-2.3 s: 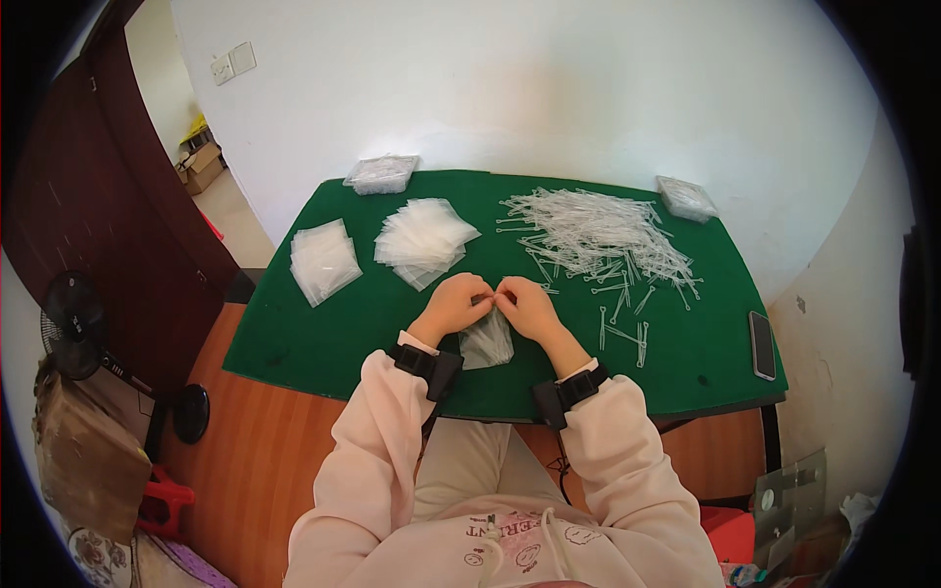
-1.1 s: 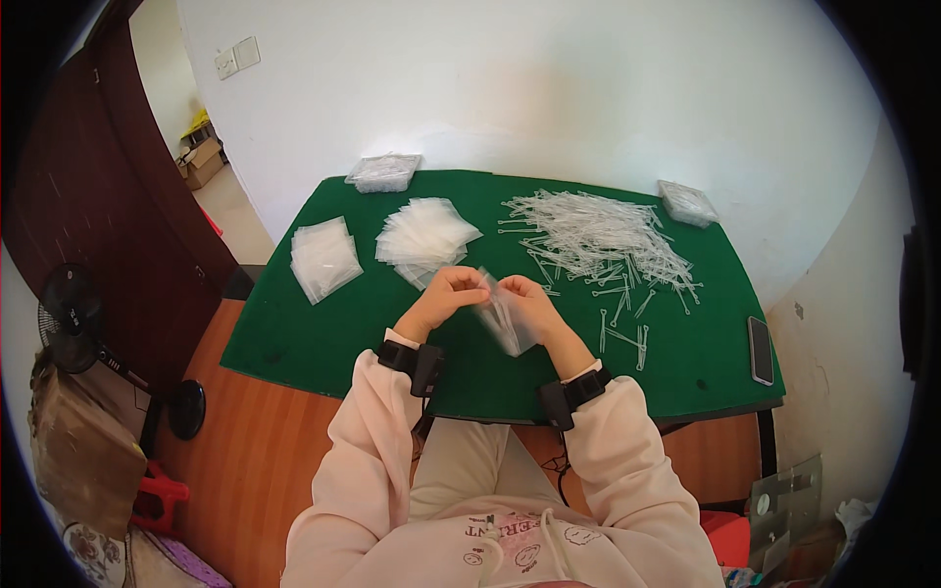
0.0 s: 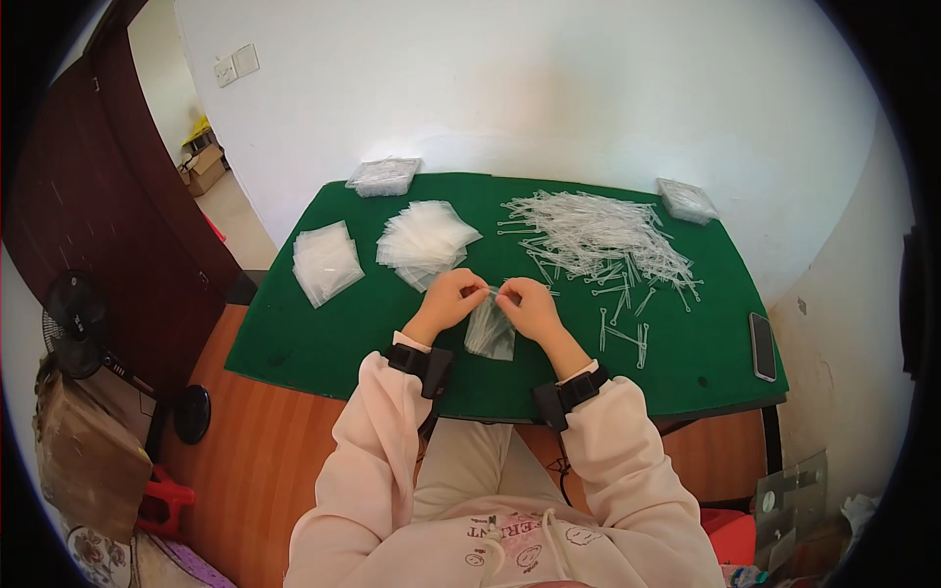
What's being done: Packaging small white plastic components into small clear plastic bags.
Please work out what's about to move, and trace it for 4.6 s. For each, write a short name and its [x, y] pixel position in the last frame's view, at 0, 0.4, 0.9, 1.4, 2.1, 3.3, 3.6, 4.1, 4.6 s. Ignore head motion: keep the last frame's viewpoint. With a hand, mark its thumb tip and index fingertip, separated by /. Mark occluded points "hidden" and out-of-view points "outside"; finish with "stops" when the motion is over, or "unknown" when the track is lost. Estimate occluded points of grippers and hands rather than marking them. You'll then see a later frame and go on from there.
clear zip bag filled with plastic clips: [491, 326] [492, 331] [497, 316] [506, 317] [498, 330] [504, 321] [500, 332] [505, 314] [509, 311]
right hand: [499, 298]/[506, 298] [497, 295]/[503, 297] [509, 289]/[517, 291] [512, 281]/[511, 283] [501, 290]/[501, 277] [512, 290]/[515, 289] [501, 295]/[500, 294] [518, 281]/[518, 279] [523, 277]/[523, 274]

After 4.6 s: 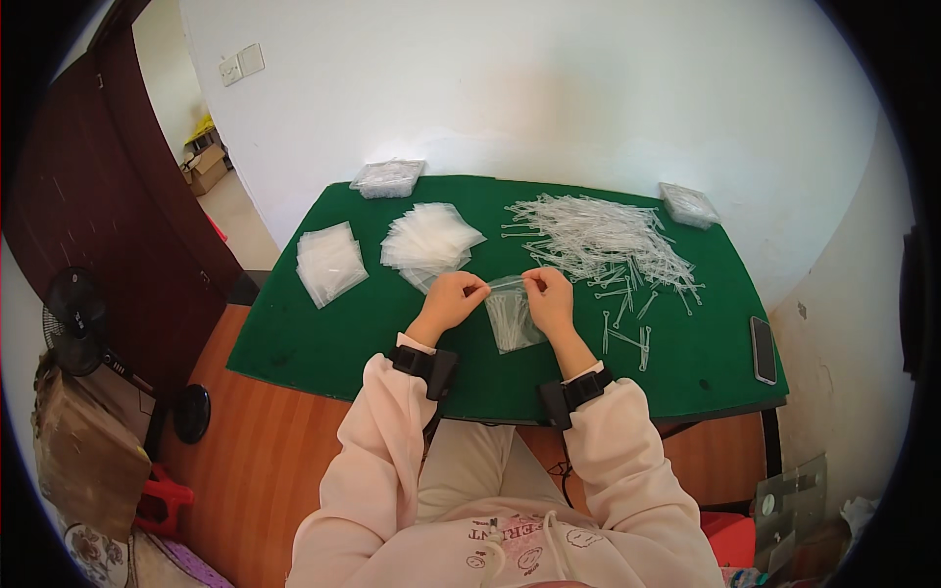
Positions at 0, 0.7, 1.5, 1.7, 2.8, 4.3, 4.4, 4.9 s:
clear zip bag filled with plastic clips: [513, 313] [497, 268] [501, 261] [500, 263] [499, 271] [342, 274] stops
left hand: [487, 290]/[481, 290] [461, 262]/[464, 271] [473, 264]/[475, 263] [470, 268]/[475, 260] [470, 265]/[476, 262] [311, 285]/[312, 283] [309, 282]/[308, 278] [498, 408]/[513, 409]
right hand: [528, 280]/[528, 277] [523, 276]/[522, 281] [523, 274]/[525, 279] [523, 274]/[526, 275] [527, 273]/[528, 280] [540, 259]/[538, 270] stops

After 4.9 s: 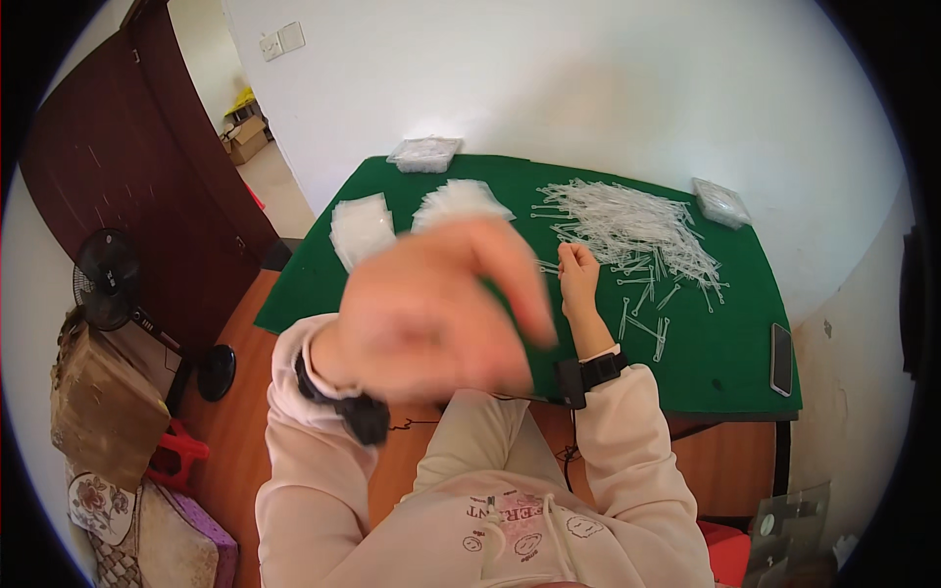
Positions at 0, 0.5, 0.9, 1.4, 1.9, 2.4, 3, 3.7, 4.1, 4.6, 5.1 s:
left hand: [477, 342]/[495, 349] outside outside outside outside outside outside [614, 323]/[630, 289] [512, 234]/[508, 238] [514, 242]/[510, 246] [518, 247]/[513, 250]
right hand: [561, 244]/[558, 254] [565, 242]/[562, 253] [565, 242]/[562, 252] [565, 243]/[562, 252] [566, 243]/[563, 253] [569, 244]/[566, 252] [565, 243]/[562, 253] [558, 252]/[556, 256] [527, 289]/[536, 272] [568, 261]/[585, 236] [586, 311]/[594, 282]

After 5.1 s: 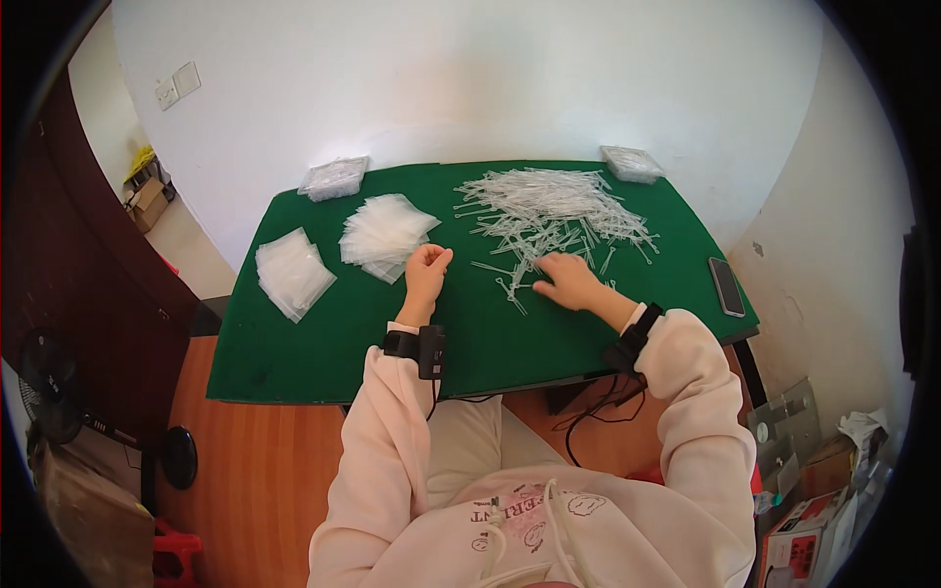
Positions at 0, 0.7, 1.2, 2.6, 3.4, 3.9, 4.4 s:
left hand: [450, 250]/[446, 255] [453, 253]/[449, 257] [472, 268]/[467, 265] [497, 301]/[481, 265] [513, 314]/[506, 273] [503, 307]/[486, 268] [478, 295]/[471, 270]
right hand: [532, 295]/[531, 266] [536, 307]/[536, 268] [507, 329]/[502, 286] [575, 309]/[586, 273] [520, 321]/[526, 275] [523, 306]/[527, 265] [525, 334]/[513, 298]

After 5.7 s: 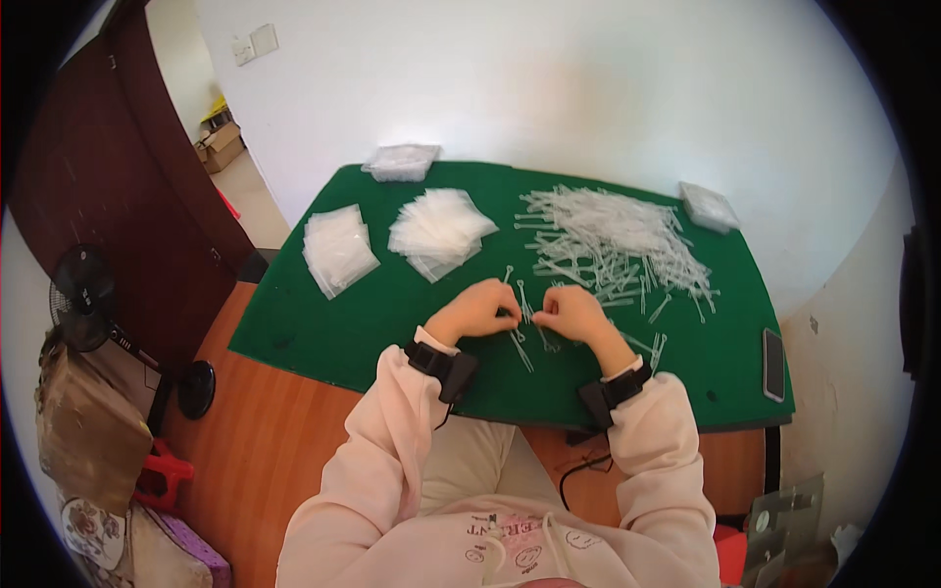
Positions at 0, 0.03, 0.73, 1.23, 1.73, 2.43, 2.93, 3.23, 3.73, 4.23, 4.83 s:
clear plastic clip: hidden hidden [541, 327] [541, 327] [541, 327] [541, 327] [541, 327] [541, 327] [551, 316] [553, 309] [531, 270]
clear plastic clip: [507, 275] [507, 275] [507, 275] [495, 255] [510, 272] [513, 254] hidden hidden hidden hidden hidden
clear plastic clip: [525, 300] [525, 300] [521, 298] [502, 283] [515, 280] [512, 262] hidden hidden hidden hidden hidden
left hand: [511, 322]/[514, 317] [512, 324]/[515, 320] [520, 302]/[520, 298] [500, 266]/[488, 265] [515, 287]/[504, 284] [513, 261]/[520, 263] [526, 270]/[531, 272] [536, 278]/[530, 279] [551, 325]/[536, 319] [545, 313]/[541, 307] [529, 270]/[535, 274]
right hand: [534, 319]/[549, 313] [536, 322]/[551, 315] [543, 299]/[546, 299] [554, 275]/[549, 270] [523, 298]/[534, 297] [548, 279]/[543, 277] [545, 276]/[540, 277] [569, 263]/[574, 266] [573, 303]/[577, 301] [570, 292]/[574, 292] [556, 274]/[553, 276]

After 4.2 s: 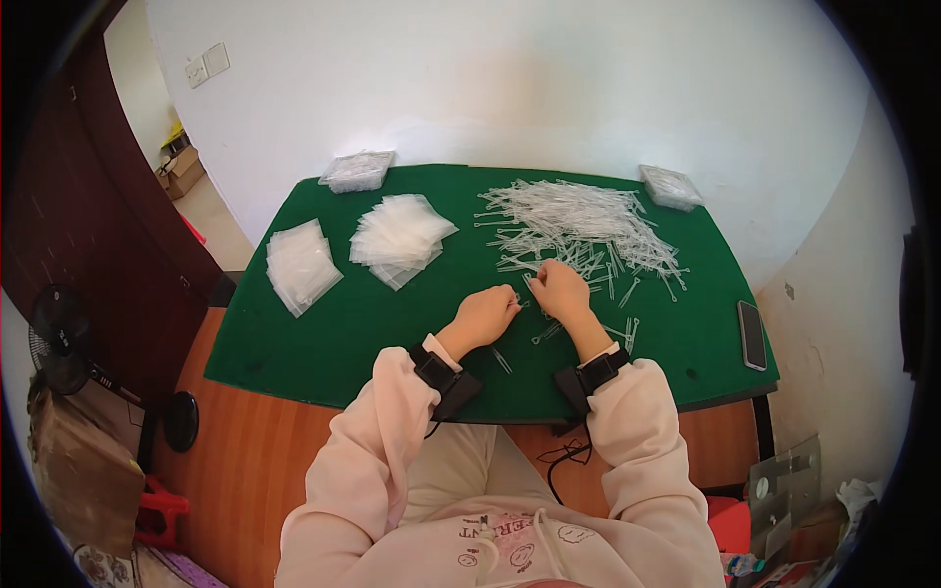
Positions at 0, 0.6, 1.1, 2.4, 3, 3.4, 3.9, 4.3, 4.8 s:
clear plastic clip: [500, 357] [500, 357] [500, 357] [502, 357] [499, 362] [510, 309] [483, 280] [479, 285] hidden
clear plastic clip: [520, 306] [494, 268] hidden hidden hidden hidden hidden hidden hidden
left hand: [515, 309]/[509, 304] [493, 268]/[501, 272] [496, 271]/[502, 269] [493, 359]/[500, 347] [488, 356]/[489, 349] [498, 319]/[494, 315] [483, 281]/[493, 280] [486, 274]/[486, 287] [499, 282]/[500, 292]
right hand: [538, 286]/[542, 285] [521, 270]/[518, 272] [516, 271]/[504, 268] [536, 297]/[545, 294] [532, 270]/[525, 267] [540, 254]/[534, 260] [534, 260]/[525, 261] [528, 263]/[523, 267] [509, 279]/[509, 287]

